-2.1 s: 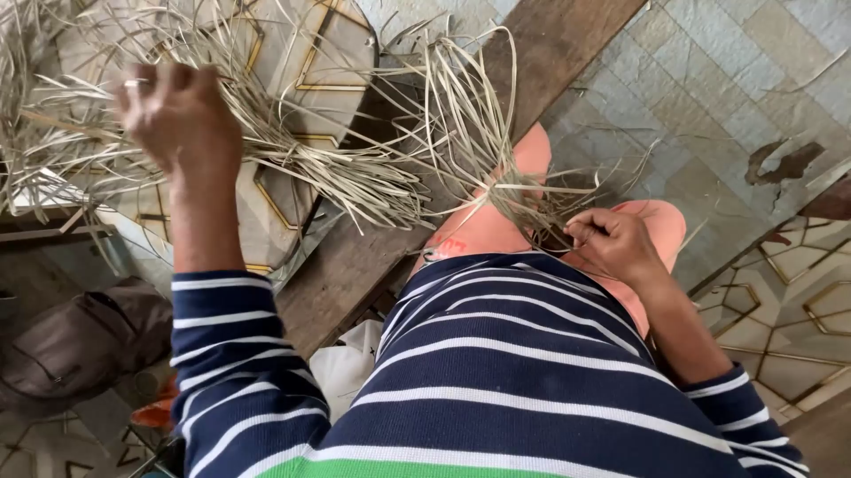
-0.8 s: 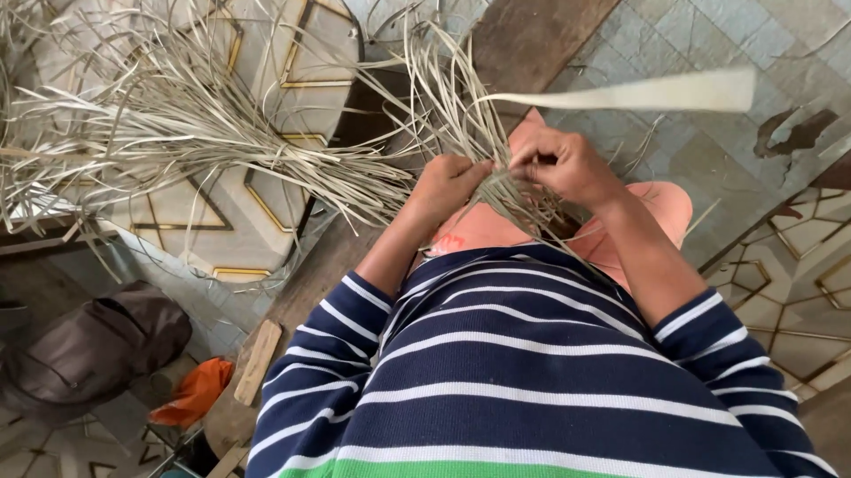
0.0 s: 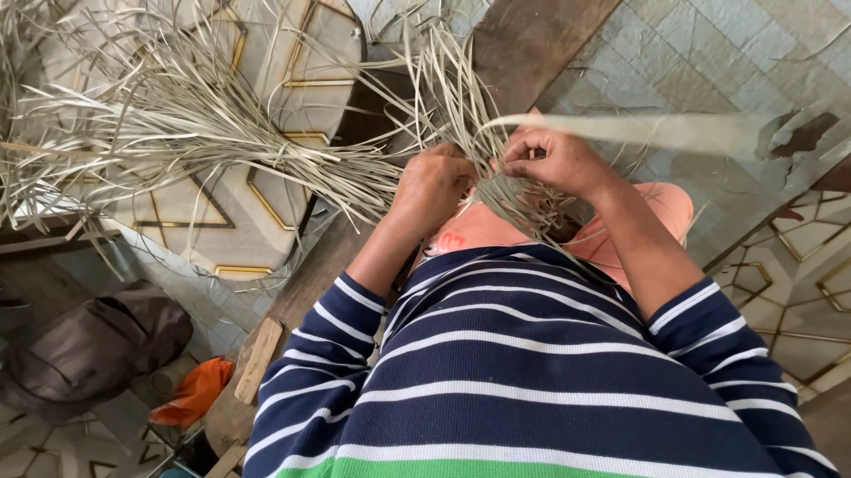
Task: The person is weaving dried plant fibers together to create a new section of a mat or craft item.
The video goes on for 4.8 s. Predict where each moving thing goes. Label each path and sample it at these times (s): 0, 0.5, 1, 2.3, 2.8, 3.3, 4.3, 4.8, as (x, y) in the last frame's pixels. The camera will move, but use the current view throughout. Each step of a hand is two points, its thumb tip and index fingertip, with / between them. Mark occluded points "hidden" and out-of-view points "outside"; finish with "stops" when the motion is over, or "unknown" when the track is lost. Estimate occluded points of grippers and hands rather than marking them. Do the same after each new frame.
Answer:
partly woven fiber piece with loose ends: (497, 186) (512, 184) (512, 183) (491, 189) (488, 198) (477, 171) (497, 194) (492, 188)
single dried fiber strip: (532, 121) (524, 65) (526, 214) (529, 259) (545, 267) (583, 288) hidden hidden
left hand: (468, 181)/(473, 181) (486, 190)/(488, 179) (487, 188)/(487, 178) (484, 189)/(486, 178) (487, 193)/(489, 183) (485, 192)/(490, 181) (501, 206)/(489, 194) (504, 206)/(488, 200)
right hand: (503, 175)/(505, 162) (513, 170)/(519, 162) (517, 171)/(520, 155) (479, 165)/(479, 168) (489, 182)/(498, 180) (507, 209)/(504, 212) (489, 153)/(497, 167) (500, 186)/(495, 176)

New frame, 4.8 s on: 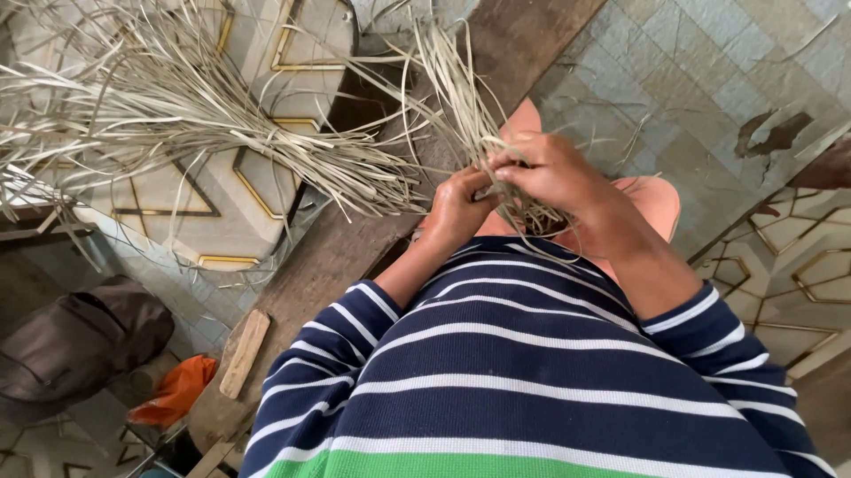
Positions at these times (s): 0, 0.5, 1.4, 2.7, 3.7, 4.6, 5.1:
left hand: (503, 203)/(487, 197) (499, 202)/(488, 198) (488, 193)/(494, 191) (506, 194)/(487, 201) (502, 194)/(481, 204) (496, 187)/(479, 203) (497, 184)/(477, 203)
right hand: (500, 182)/(495, 172) (491, 183)/(491, 177) (519, 212)/(519, 209) (496, 156)/(499, 165) (506, 187)/(504, 179) (512, 211)/(520, 191) (509, 205)/(516, 195)

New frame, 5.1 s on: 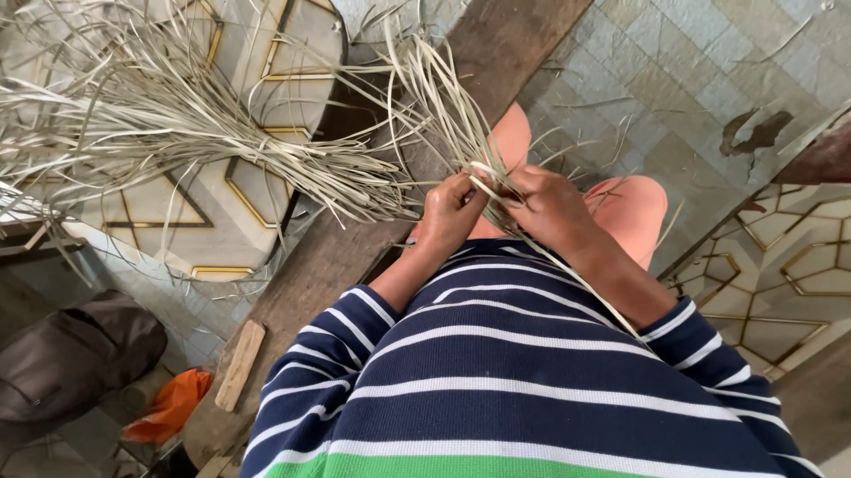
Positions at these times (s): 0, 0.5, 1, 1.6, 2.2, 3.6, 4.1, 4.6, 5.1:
left hand: (487, 185)/(469, 205) (490, 191)/(475, 202) (487, 184)/(481, 198) (493, 186)/(476, 205) (487, 180)/(478, 194) (485, 189)/(481, 185) (482, 173)/(473, 192) stops
right hand: (500, 206)/(506, 195) (499, 187)/(510, 164) (492, 179)/(496, 168) (483, 181)/(498, 169) (504, 208)/(506, 195) (488, 184)/(507, 166) (503, 178)/(522, 170) (498, 217)/(513, 190) (502, 209)/(503, 201)

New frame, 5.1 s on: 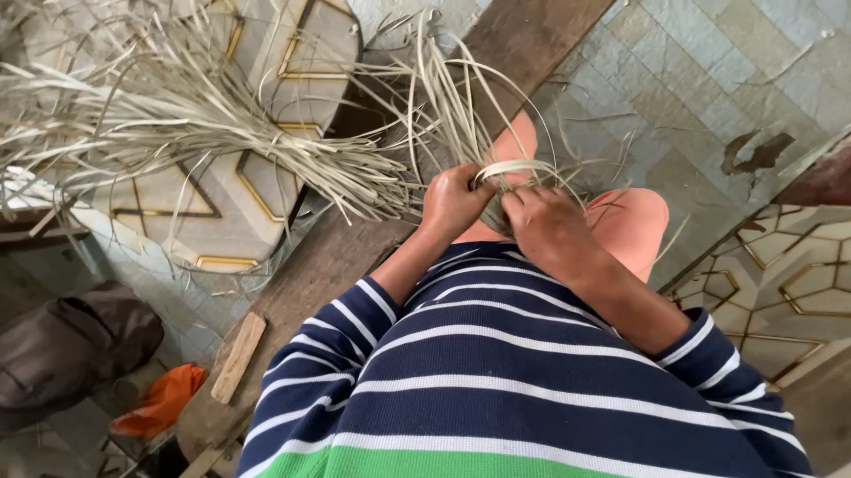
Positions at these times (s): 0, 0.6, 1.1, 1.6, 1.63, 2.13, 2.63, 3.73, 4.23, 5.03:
partly woven fiber piece with loose ends: (492, 183) (483, 178) (460, 159) (460, 159) (460, 159) (460, 159) (460, 159) (460, 159) (493, 169) (493, 173)
single dried fiber strip: hidden hidden hidden hidden hidden (350, 223) outside (478, 167) (493, 169) (496, 177)
left hand: (495, 186)/(481, 190) (474, 74)/(463, 65) (242, 7)/(240, 9) (230, 136)/(226, 120) (228, 142)/(226, 127) (322, 150)/(314, 134) (303, 151)/(298, 130) (343, 157)/(342, 158) (493, 180)/(479, 168) (490, 183)/(485, 182)
right hand: (509, 211)/(511, 204) (502, 231)/(515, 233) (567, 214)/(558, 214) (400, 233)/(391, 223) (387, 234)/(382, 222) (396, 255)/(403, 247) (764, 201)/(746, 173) (566, 179)/(565, 182) (497, 169)/(512, 169) (506, 177)/(500, 175)

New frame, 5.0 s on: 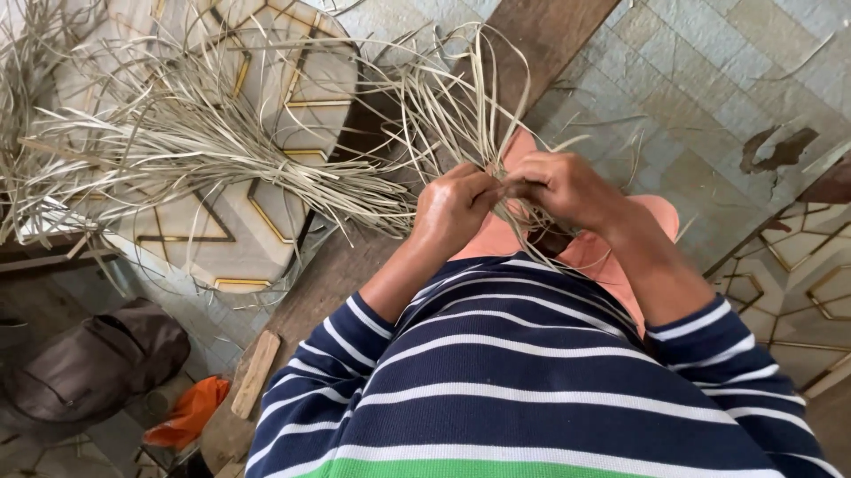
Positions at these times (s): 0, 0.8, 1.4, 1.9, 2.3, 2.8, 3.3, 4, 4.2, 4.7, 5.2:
single dried fiber strip: (503, 187) (489, 170) (491, 175) (399, 210) (398, 207) hidden hidden hidden hidden hidden hidden
left hand: (497, 194)/(492, 192) (483, 180)/(488, 175) (488, 187)/(487, 181) (480, 193)/(481, 186) (485, 195)/(486, 190) (487, 200)/(490, 191) (488, 197)/(490, 188) (493, 203)/(476, 207) (492, 195)/(486, 201) (489, 194)/(489, 192) (491, 190)/(487, 193)
right hand: (512, 187)/(506, 185) (507, 172)/(508, 164) (500, 181)/(509, 173) (532, 147)/(534, 144) (489, 191)/(490, 181) (506, 228)/(506, 229) (511, 206)/(511, 200) (508, 201)/(508, 185) (495, 190)/(495, 182) (500, 219)/(503, 208) (499, 202)/(520, 202)

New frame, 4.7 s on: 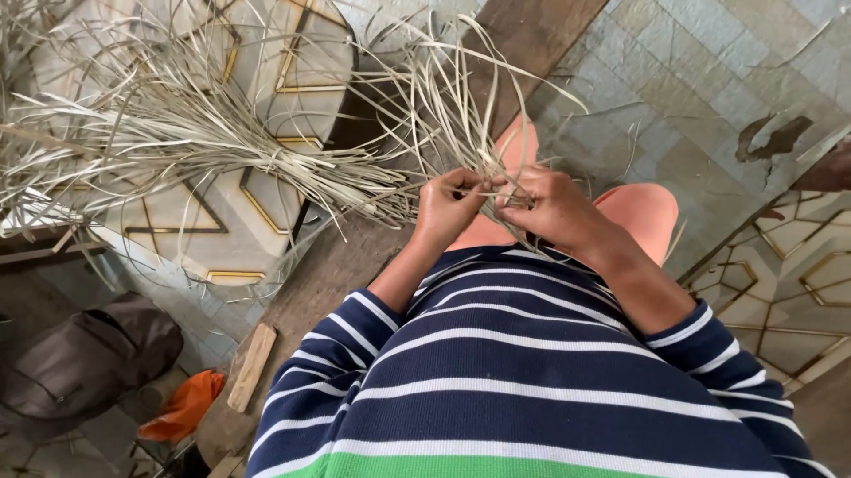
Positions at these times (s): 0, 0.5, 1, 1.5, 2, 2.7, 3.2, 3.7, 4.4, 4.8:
left hand: (486, 191)/(485, 188) (488, 187)/(484, 190) (491, 189)/(485, 190) (490, 193)/(489, 192) (487, 183)/(473, 198) (481, 192)/(465, 196) (487, 190)/(469, 202) (488, 196)/(483, 197) (488, 175)/(469, 195) (487, 199)/(480, 195)
right hand: (497, 216)/(499, 205) (496, 198)/(516, 198) (495, 200)/(521, 203) (499, 187)/(510, 191) (504, 182)/(505, 173) (491, 215)/(515, 208) (488, 202)/(517, 200) (502, 189)/(512, 185) (508, 208)/(523, 204) (564, 169)/(612, 104)

